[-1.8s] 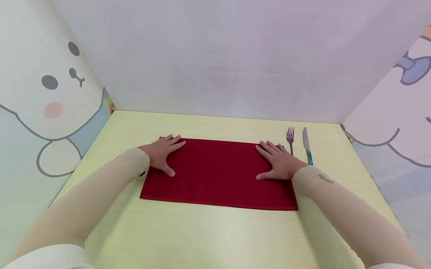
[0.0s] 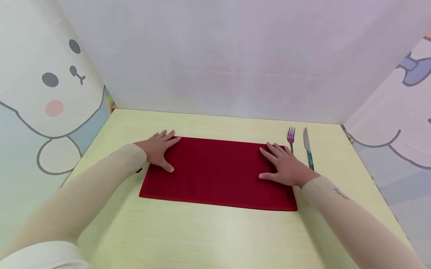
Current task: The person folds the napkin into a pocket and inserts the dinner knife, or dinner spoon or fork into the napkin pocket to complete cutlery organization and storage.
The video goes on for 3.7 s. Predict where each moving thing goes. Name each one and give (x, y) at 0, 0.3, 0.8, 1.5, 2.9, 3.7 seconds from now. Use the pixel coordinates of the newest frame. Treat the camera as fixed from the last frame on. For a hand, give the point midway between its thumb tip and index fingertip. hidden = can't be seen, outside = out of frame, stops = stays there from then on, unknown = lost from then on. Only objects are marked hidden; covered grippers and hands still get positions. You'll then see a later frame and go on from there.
left hand: (176, 154) (206, 153) (266, 156) (287, 151) (293, 145) unknown
right hand: (262, 164) (268, 175) (284, 185) (295, 196) (291, 189) unknown

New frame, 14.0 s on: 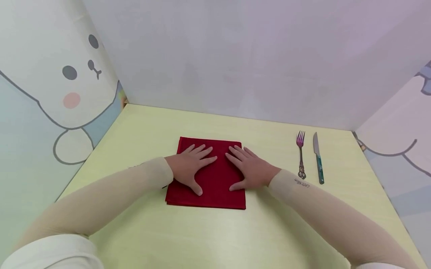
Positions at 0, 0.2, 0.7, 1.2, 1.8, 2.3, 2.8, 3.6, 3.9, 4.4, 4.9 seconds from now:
red cloth napkin: (208, 172) (208, 172) (208, 172) (208, 172) (208, 172) (208, 172) (207, 172) (216, 169) (224, 168) stops
left hand: (209, 177) (210, 183) (210, 180) (217, 164) (196, 161) (189, 159) (186, 159) (187, 172) (190, 190) (195, 196) (199, 184)

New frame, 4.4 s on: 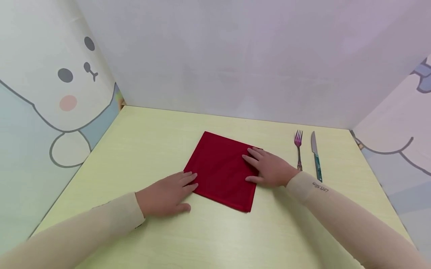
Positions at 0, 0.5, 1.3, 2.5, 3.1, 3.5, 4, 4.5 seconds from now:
left hand: (193, 197) (197, 185) (199, 191) (205, 192) (206, 190) (206, 190) (235, 201) (251, 204)
right hand: (245, 170) (243, 171) (244, 170) (255, 193) (258, 200) (257, 199) (257, 194) (263, 196)

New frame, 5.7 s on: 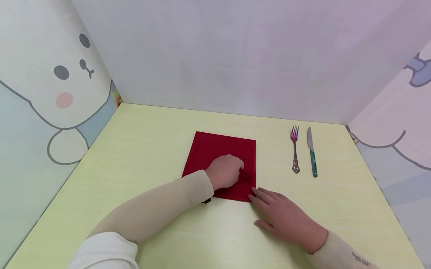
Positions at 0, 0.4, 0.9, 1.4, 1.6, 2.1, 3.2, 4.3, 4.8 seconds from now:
left hand: (241, 176) (233, 166) (229, 162) (226, 152) (221, 147) (209, 136) (198, 136) (175, 172) (177, 191)
right hand: (253, 213) (247, 212) (243, 214) unknown

